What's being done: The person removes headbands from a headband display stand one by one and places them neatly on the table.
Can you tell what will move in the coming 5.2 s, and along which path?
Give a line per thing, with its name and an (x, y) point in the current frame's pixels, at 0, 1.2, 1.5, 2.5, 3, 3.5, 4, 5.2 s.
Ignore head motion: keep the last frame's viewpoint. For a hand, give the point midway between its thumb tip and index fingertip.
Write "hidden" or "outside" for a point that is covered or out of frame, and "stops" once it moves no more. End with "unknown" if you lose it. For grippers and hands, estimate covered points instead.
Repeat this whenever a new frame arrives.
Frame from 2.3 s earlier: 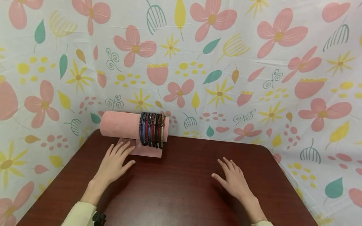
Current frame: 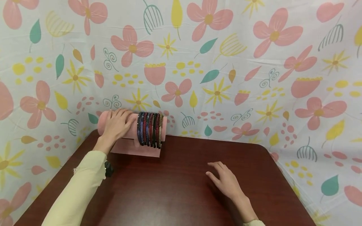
gold beaded headband: (161, 130) (161, 130) (161, 130) (161, 130) (160, 130) (160, 130) (162, 129) (174, 131)
right hand: (213, 169) (195, 157) (186, 154) (168, 144) (166, 143) (165, 143) (169, 144) (178, 146)

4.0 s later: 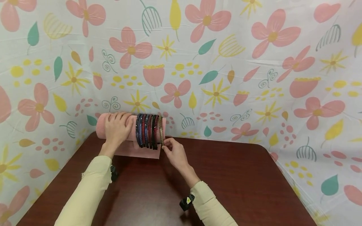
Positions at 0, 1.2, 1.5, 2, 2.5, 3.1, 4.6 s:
gold beaded headband: (161, 131) (173, 132) (178, 136) (178, 142) (176, 147) (175, 150) (178, 152)
right hand: (169, 145) (177, 148) (179, 151) (179, 155) (177, 158) (173, 160) (173, 150)

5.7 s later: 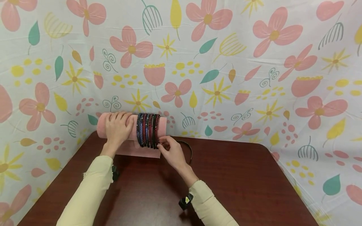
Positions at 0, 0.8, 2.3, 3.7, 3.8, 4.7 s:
dark red beaded headband: (157, 131) (157, 131) (174, 131) (197, 144) (199, 145) (205, 151)
right hand: (164, 143) (163, 141) (179, 139) (200, 149) (200, 150) (202, 153)

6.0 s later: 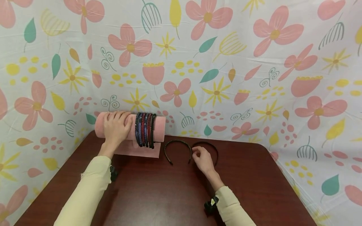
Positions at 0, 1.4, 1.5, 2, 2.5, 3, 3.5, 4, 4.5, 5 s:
black beaded headband: (153, 130) (153, 130) (153, 130) (153, 130) (153, 130) (152, 129) (152, 129) (153, 129) (157, 129) (162, 128)
right hand: (199, 151) (175, 138) (173, 137) (166, 137) (160, 138) (158, 138) (157, 139) (161, 140) (166, 138) (172, 138)

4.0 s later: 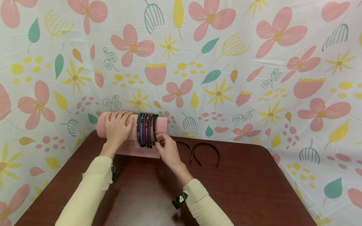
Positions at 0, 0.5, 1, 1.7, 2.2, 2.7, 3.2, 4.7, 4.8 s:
black beaded headband: (155, 129) (159, 129) (163, 129) (178, 131) (192, 136) (203, 139) (211, 142) (233, 155) (233, 155)
right hand: (162, 140) (168, 139) (174, 138) (186, 140) (199, 144) (207, 148) (215, 150) (230, 158) (230, 158)

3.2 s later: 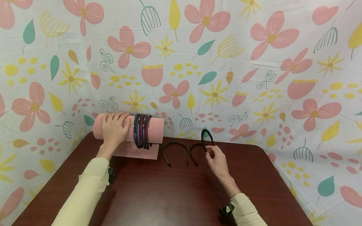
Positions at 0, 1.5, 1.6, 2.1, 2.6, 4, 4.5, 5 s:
black beaded headband: (208, 143) (229, 155) stops
right hand: (212, 150) (227, 158) (226, 158) (226, 158) (225, 157) (192, 149) (181, 146) (168, 145)

